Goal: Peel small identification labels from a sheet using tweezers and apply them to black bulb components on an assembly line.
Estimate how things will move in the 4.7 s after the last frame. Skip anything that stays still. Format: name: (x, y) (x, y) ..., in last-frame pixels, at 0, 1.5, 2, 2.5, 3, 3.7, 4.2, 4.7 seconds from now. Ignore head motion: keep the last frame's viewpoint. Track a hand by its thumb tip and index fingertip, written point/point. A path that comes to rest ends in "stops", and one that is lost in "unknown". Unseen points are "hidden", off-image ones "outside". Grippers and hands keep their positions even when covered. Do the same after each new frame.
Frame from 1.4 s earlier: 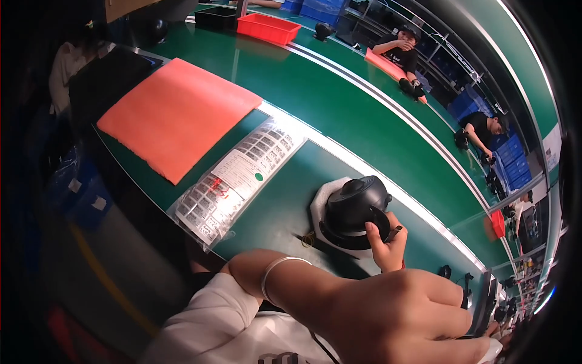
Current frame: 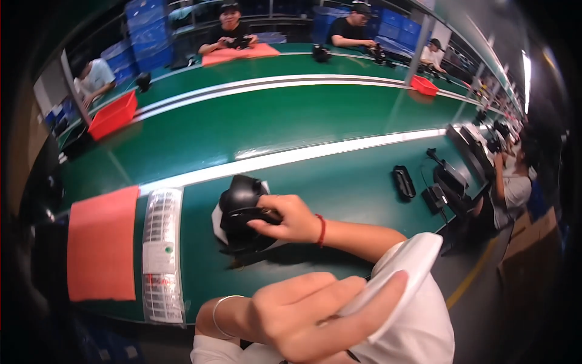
black bulb-shaped housing: (244, 211) (262, 217) stops
curled white label sheet: (391, 291) (297, 286) (298, 294) (302, 296) (305, 296) (296, 289) (301, 289) (303, 289)
black tweezers: (266, 213) (309, 261) (320, 260) (317, 272) (324, 277) (310, 276) (327, 278) (326, 275)
small RoHS label: hidden hidden (276, 286) (277, 285) (281, 288) (280, 290) (283, 289) (290, 285)
left hand: outside/(447, 318) (280, 280)/(269, 271) (296, 291)/(276, 274) (294, 287)/(278, 276) (294, 287)/(281, 277) (294, 289)/(283, 273) (297, 291)/(283, 278) (287, 291)/(282, 279)
right hand: (252, 225)/(259, 214) (299, 276)/(297, 264) (304, 284)/(296, 266) (303, 287)/(295, 268) (308, 284)/(304, 268) (303, 276)/(297, 262) (311, 279)/(306, 265) (311, 276)/(307, 265)

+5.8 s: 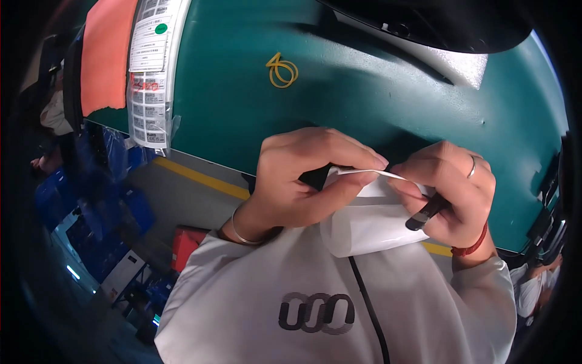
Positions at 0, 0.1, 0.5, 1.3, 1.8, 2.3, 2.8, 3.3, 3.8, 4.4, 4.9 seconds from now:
curled white label sheet: (373, 214) (374, 217) (371, 214) (371, 213) (360, 215) (369, 210) (378, 194) (377, 200) (364, 198) (342, 153) (355, 162)
black tweezers: (427, 211) (423, 204) (418, 206) (412, 209) (402, 246) (406, 210) (410, 184) (418, 187) (401, 160) (510, 181) (479, 218)
left hand: (359, 169)/(367, 166) (358, 171)/(365, 169) (363, 175)/(366, 162) (352, 173)/(354, 167) (349, 189)/(363, 159) (360, 172)/(367, 167) (366, 160)/(373, 150) (368, 168)/(373, 158) (341, 149)/(341, 148) (290, 113)/(290, 106) (313, 121)/(313, 111)
right hand: (399, 182)/(408, 173) (403, 182)/(407, 167) (410, 187)/(409, 174) (392, 188)/(398, 176) (393, 197)/(396, 187) (394, 192)/(403, 184) (393, 173)/(400, 170) (397, 181)/(394, 174) (377, 177)/(385, 157) (484, 162)/(487, 167) (449, 204)/(469, 193)

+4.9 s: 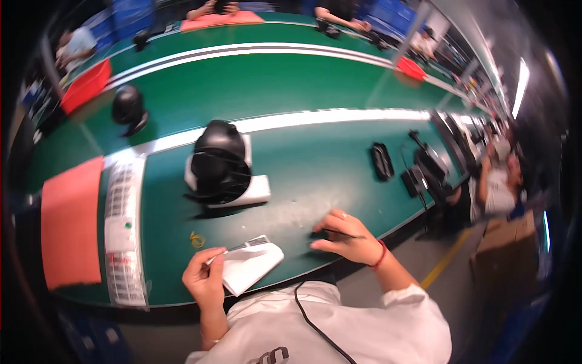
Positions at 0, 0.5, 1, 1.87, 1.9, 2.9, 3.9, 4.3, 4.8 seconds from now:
curled white label sheet: (249, 264) (242, 255) (240, 261) (238, 265) (236, 265) (242, 284) stops
black tweezers: (338, 235) (355, 221) (294, 255) (279, 230) (276, 232) (245, 239) (244, 239) stops
small RoHS label: hidden hidden (236, 239) (231, 214) (227, 215) (216, 202) (214, 203) hidden hidden
left hand: (220, 256)/(217, 250) (219, 248)/(217, 241) (218, 249)/(216, 242) (212, 262)/(216, 255) (212, 262)/(215, 255) (221, 279)/(222, 272) stops
right hand: (315, 247)/(320, 233) (332, 228)/(327, 205) (268, 254)/(258, 239) (263, 229)/(255, 224) (261, 230)/(251, 226) (238, 234)/(225, 213) (232, 223)/(224, 209) (228, 222)/(221, 211) (229, 217)/(218, 207)

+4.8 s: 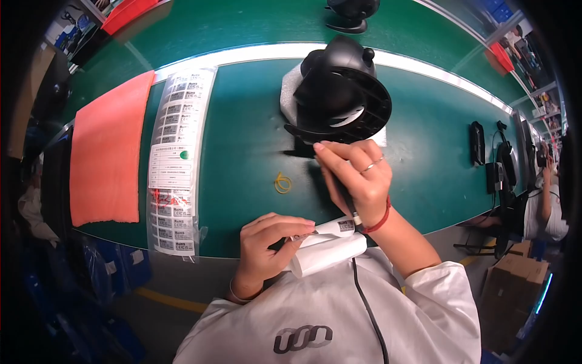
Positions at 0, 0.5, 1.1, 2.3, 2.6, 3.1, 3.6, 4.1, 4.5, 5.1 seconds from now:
black bulb-shaped housing: (340, 91) (340, 91) outside (489, 63) stops
black bulb-shaped housing: (351, 14) (351, 14) (351, 14) (378, 46) (339, 89) stops
curled white label sheet: (327, 248) (325, 241) (327, 232) (326, 223) (324, 220) (339, 217) (334, 212) (339, 203) (346, 220) (341, 211)
black tweezers: (342, 189) (435, 68) (318, 23) (429, 65) (382, 84) (430, 200) (403, 212) (393, 212) (394, 197) (397, 195)
small RoHS label: hidden hidden hidden hidden hidden hidden (309, 200) (322, 200) (329, 205) (332, 195)
left hand: (300, 234)/(306, 228) (302, 225)/(307, 220) (305, 215)/(308, 207) (303, 208)/(301, 198) (304, 204)/(299, 191) (317, 201)/(319, 193) (312, 199)/(315, 187) (319, 198)/(323, 186) (324, 207)/(321, 200) (314, 204)/(314, 184)
right hand: (330, 160)/(324, 147) (409, 92)/(395, 65) (335, 24)/(332, 21) (412, 75)/(418, 55) (371, 104)/(375, 75) (399, 186)/(390, 185) (367, 221)/(364, 197) (361, 216)/(362, 208) (366, 206)/(363, 201) (367, 198)/(365, 191)

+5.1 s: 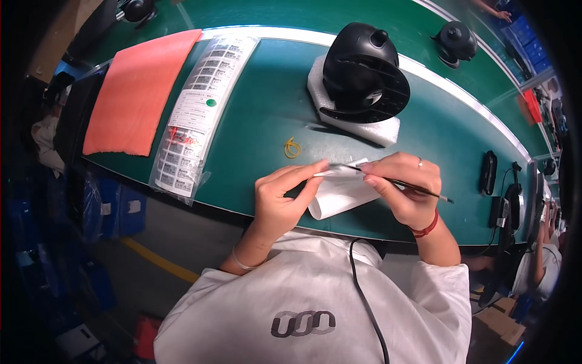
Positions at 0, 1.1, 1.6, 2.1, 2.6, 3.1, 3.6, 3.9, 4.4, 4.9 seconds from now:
black bulb-shaped housing: (365, 73) (365, 73) (365, 73) (365, 73) (365, 73) (365, 73) (365, 73) (365, 73) (365, 73) (381, 66)
curled white label sheet: (341, 190) (346, 200) (347, 199) (348, 200) (348, 201) (348, 197) (348, 206) (349, 202) stops
black tweezers: (397, 182) (374, 166) (378, 166) (382, 167) (376, 158) (386, 160) (371, 169) (373, 166) (432, 158) (391, 89)
small RoHS label: (335, 167) (352, 119) hidden hidden hidden hidden hidden hidden hidden hidden
left hand: (316, 178)/(321, 157) (321, 186)/(322, 159) (321, 186)/(322, 161) (322, 185)/(322, 163) (324, 187)/(326, 166) (325, 184)/(327, 165) (325, 191)/(328, 175) (324, 185)/(328, 170) stops
right hand: (368, 179)/(367, 170) (363, 146)/(362, 133) (369, 134)/(373, 125) (363, 134)/(367, 130) (361, 136)/(366, 131) (360, 138)/(366, 131) (361, 144)/(358, 131) (365, 150)/(359, 127) (405, 139)/(402, 136) (378, 94)/(394, 72)

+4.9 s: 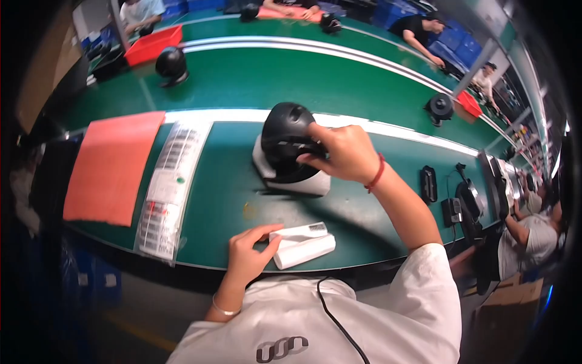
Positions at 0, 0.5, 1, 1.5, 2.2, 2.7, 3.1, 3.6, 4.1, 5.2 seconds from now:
black bulb-shaped housing: (291, 142) (343, 90) (341, 89) (410, 105) stops
black tweezers: (314, 150) (325, 112) (329, 116) (332, 120) (332, 119) (331, 119) (327, 118) (324, 117) (323, 118) (315, 109)
right hand: (305, 157)/(314, 136) (339, 115)/(337, 112) (329, 120)/(336, 110) (330, 121)/(335, 119) (330, 121)/(336, 122) (331, 122)/(334, 123) (331, 125)/(333, 125) (325, 123)/(328, 124) (325, 123)/(329, 126) (315, 101)/(311, 98)

